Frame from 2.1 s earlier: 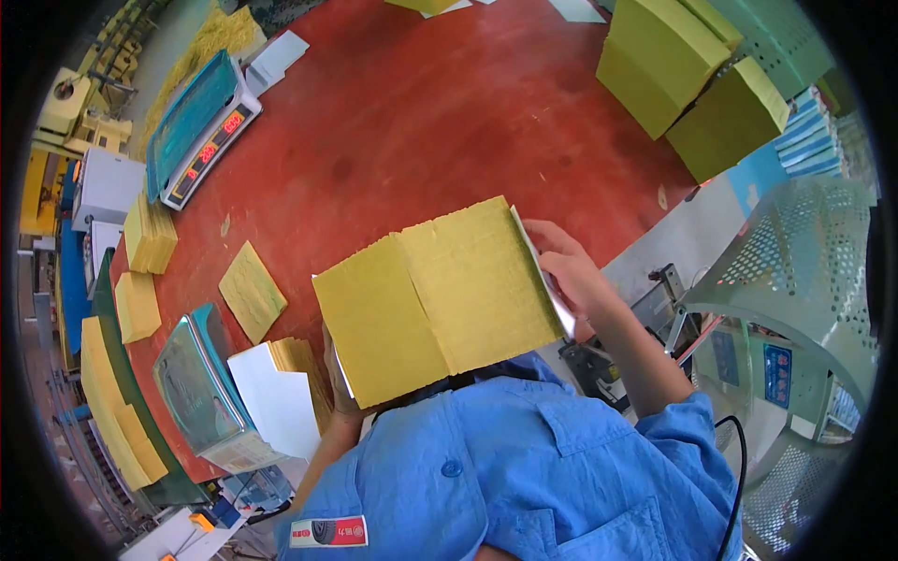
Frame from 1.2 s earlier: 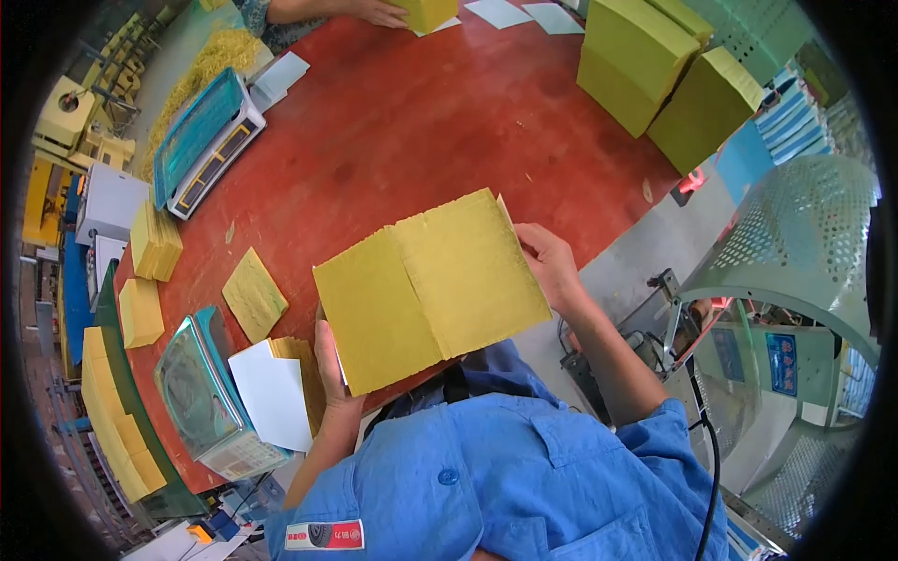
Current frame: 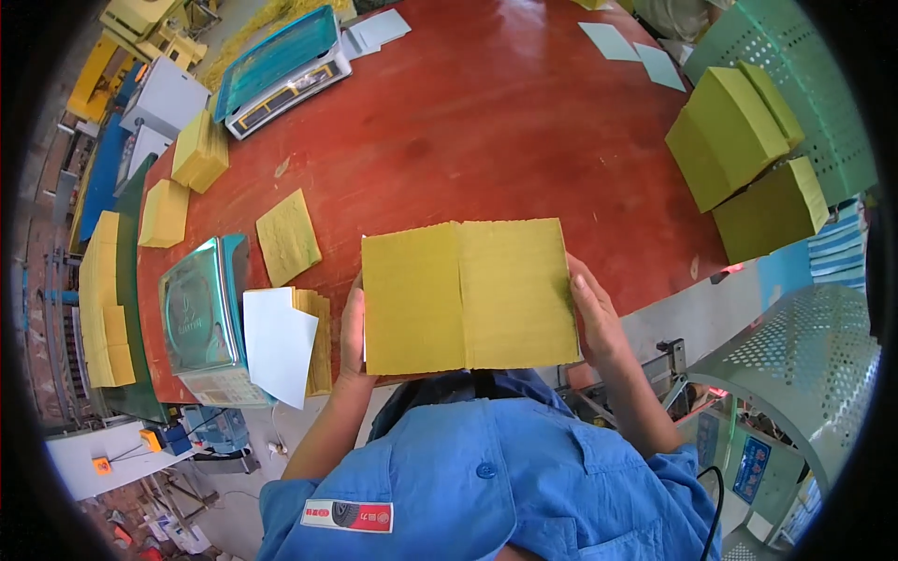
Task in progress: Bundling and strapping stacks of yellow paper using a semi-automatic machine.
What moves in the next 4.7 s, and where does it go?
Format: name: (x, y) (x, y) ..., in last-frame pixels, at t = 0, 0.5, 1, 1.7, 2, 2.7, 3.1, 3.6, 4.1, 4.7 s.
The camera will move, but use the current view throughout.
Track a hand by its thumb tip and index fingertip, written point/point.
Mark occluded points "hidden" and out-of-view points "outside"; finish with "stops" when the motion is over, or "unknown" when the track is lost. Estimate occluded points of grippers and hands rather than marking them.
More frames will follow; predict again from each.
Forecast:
yellow paper stack with white end sheets: (467, 296) (499, 335) (582, 517) (615, 542) (613, 543) (609, 538) (608, 536) (606, 537) (626, 546) (618, 538)
left hand: (356, 292)/(383, 265) (375, 313)/(415, 297) (586, 474)/(592, 471) (576, 526)/(589, 520) (566, 527)/(582, 521) (556, 524)/(573, 522) (555, 523)/(574, 523) (560, 523)/(580, 525) (625, 532)/(619, 523) (626, 510)/(617, 504)
right hand: (577, 277)/(556, 253) (601, 367)/(597, 317) (594, 550)/(601, 531) outside outside outside outside outside outside/(638, 558) outside/(629, 550)

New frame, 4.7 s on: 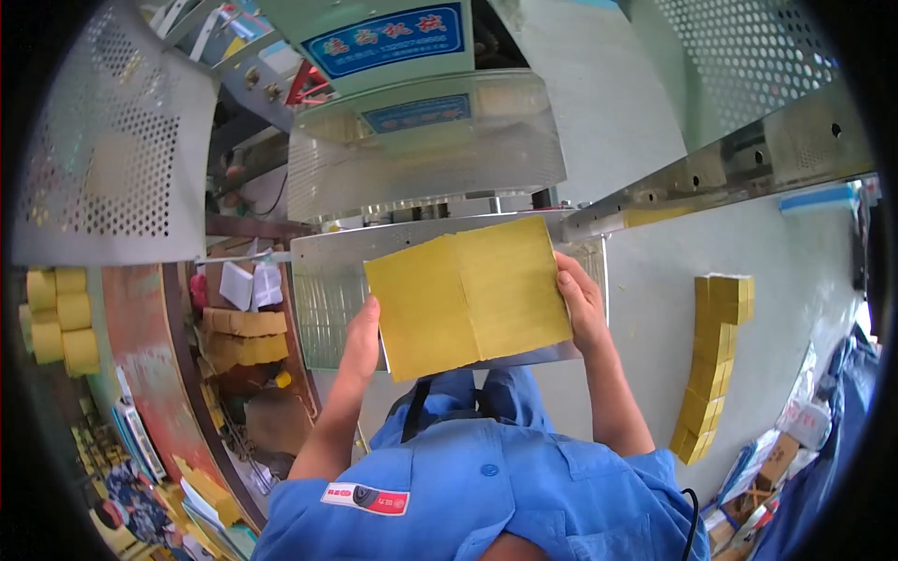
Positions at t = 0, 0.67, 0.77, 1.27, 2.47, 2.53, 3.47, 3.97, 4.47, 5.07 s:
yellow paper stack with white end sheets: (469, 296) (467, 242) (464, 215) (466, 210) (468, 203) (470, 200) (438, 286) (437, 302) stops
left hand: (371, 300)/(398, 297) (373, 245)/(403, 227) (380, 216)/(407, 200) (378, 213)/(399, 192) (390, 210)/(412, 196) (393, 209)/(414, 195) (365, 308)/(378, 290) (354, 325)/(359, 315) (362, 323)/(364, 322) (358, 292)/(381, 286)
right hand: (558, 275)/(545, 255) (564, 228)/(546, 199) (563, 206)/(541, 181) (563, 202)/(545, 182) (556, 192)/(535, 178) (556, 192)/(534, 180) (531, 253)/(508, 231) (523, 272)/(518, 261) (533, 279)/(524, 270) (524, 273)/(510, 258)

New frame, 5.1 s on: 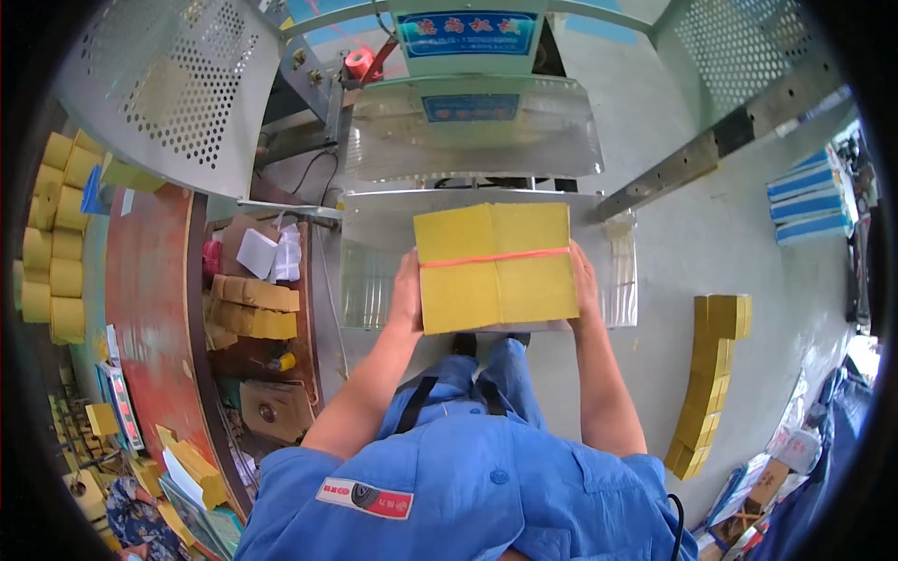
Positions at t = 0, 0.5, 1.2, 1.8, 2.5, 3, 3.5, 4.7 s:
yellow paper stack with white end sheets: (495, 266) (564, 349) (691, 465) (733, 411) (732, 365) (730, 361) (728, 361) hidden
left hand: (415, 248)/(436, 247) (513, 306)/(525, 307) (709, 420)/(704, 423) (752, 372)/(743, 372) (742, 347)/(737, 339) (732, 349)/(733, 336) (735, 349)/(735, 338) outside/(696, 558)
right hand: (572, 244)/(557, 233) (627, 360)/(621, 341) (695, 495)/(699, 481) (732, 437)/(729, 427) (729, 389)/(724, 384) (730, 378)/(726, 379) (724, 379)/(722, 379) (808, 406)/(812, 385)

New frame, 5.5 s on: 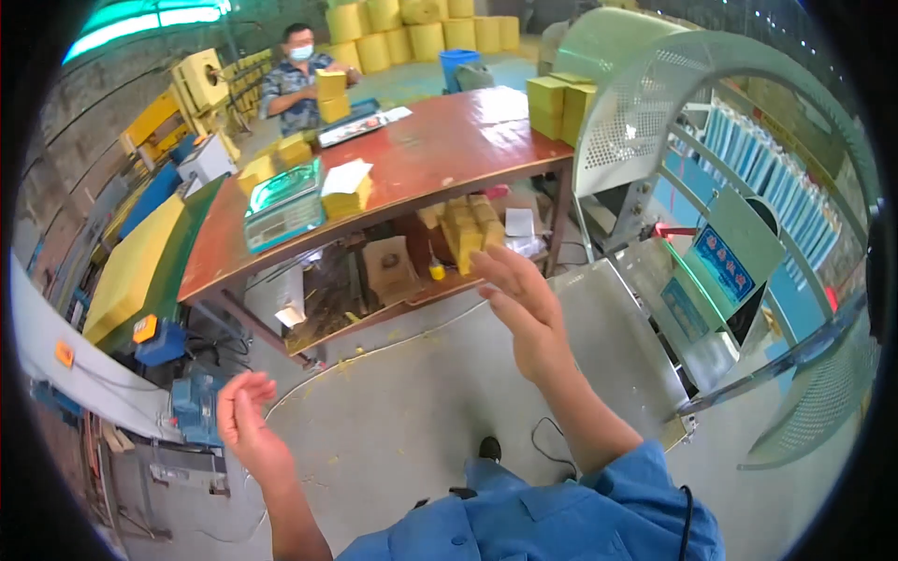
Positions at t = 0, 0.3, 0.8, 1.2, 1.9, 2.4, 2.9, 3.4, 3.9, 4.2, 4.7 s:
white paper sheet: hidden hidden hidden hidden hidden hidden hidden (355, 178) (353, 181) (351, 178) (358, 149)
white paper sheet: hidden hidden hidden hidden hidden hidden hidden hidden (366, 179) (363, 174) (393, 149)
left hand: (242, 393)/(254, 376) (284, 265)/(300, 250) (344, 164)/(352, 156) (360, 120)/(359, 119) (377, 194)/(363, 177) (361, 196)/(357, 187) (347, 190)/(348, 190) (368, 194)/(360, 191) (359, 193)/(356, 190) (358, 189)/(356, 186) (350, 154)/(345, 141)
right hand: (505, 310)/(505, 257) (513, 200)/(511, 165) (514, 141)/(518, 122) (511, 111)/(515, 108) (403, 163)/(402, 163) (362, 174)/(368, 176) (374, 182)/(377, 175) (367, 172)/(370, 166) (374, 173)/(376, 173) (361, 176)/(365, 177) (406, 144)/(405, 149)

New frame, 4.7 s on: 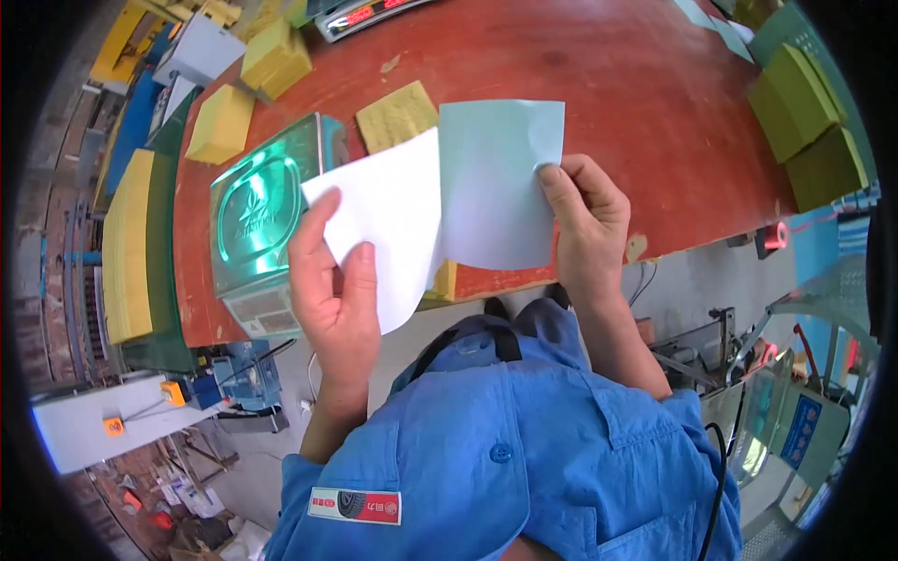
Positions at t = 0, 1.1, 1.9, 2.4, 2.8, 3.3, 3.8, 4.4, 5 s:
yellow paper stack: (793, 105) (793, 105) (793, 105) (796, 123) (792, 128) (775, 162) (682, 252) (651, 238) (677, 320)
white paper sheet: (386, 224) (813, 71) (808, 88) (813, 102) (804, 105) (799, 139) (744, 232) (739, 216) (653, 258)
white paper sheet: (500, 182) (804, 157) (781, 160) (763, 166) (756, 165) (757, 227) (702, 303) (671, 254) (698, 391)
right hand: (545, 175)/(538, 189) (818, 180)/(821, 177) (794, 181)/(796, 179) (776, 182)/(777, 175) (770, 181)/(770, 175) (769, 228)/(767, 220) (702, 307)/(702, 290) (665, 266)/(666, 255) (700, 380)/(698, 352)

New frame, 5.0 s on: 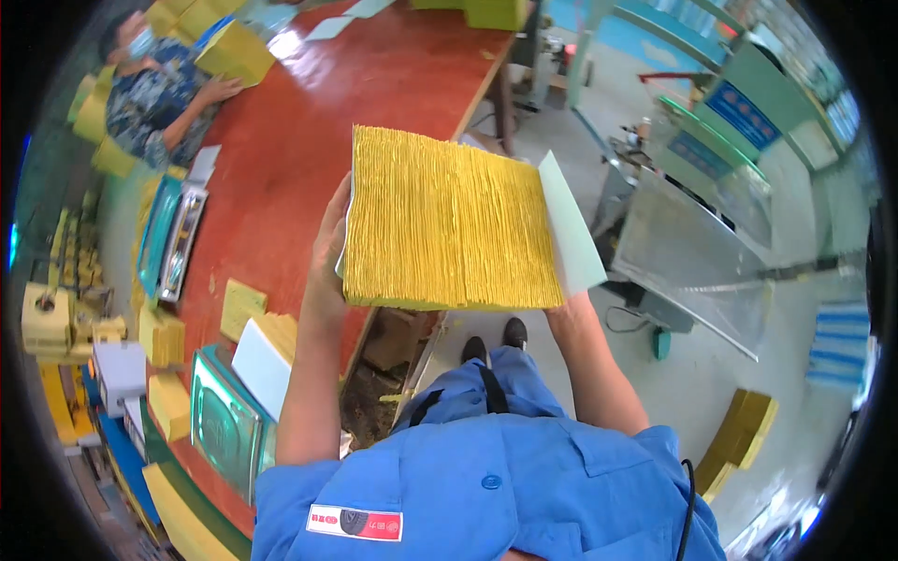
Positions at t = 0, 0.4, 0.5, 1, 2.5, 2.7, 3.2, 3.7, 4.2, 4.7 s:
yellow paper stack: (449, 224) (690, 305) (717, 312) (757, 290) (762, 285) (759, 286) (760, 284) (784, 262) (785, 242) (776, 243)
white paper sheet: (345, 231) (579, 256) (628, 266) (671, 295) hidden hidden hidden hidden hidden hidden
white paper sheet: (570, 227) (704, 327) (724, 337) (752, 304) hidden hidden hidden hidden hidden hidden
left hand: (348, 218)/(362, 178) (600, 244)/(599, 219) (652, 259)/(644, 231) (685, 274)/(672, 246) (681, 280)/(662, 257) (684, 282)/(669, 259) (677, 263)/(671, 254) (708, 237)/(707, 235) (716, 199)/(709, 203) (729, 210)/(721, 205)
right hand: (555, 220)/(529, 210) (701, 321)/(693, 302) (719, 326)/(714, 307) (750, 298)/(742, 277) (755, 298)/(746, 288) (757, 300)/(747, 289) (750, 302)/(741, 293) (770, 277)/(762, 266) (769, 258)/(761, 241) (774, 264)/(766, 246)

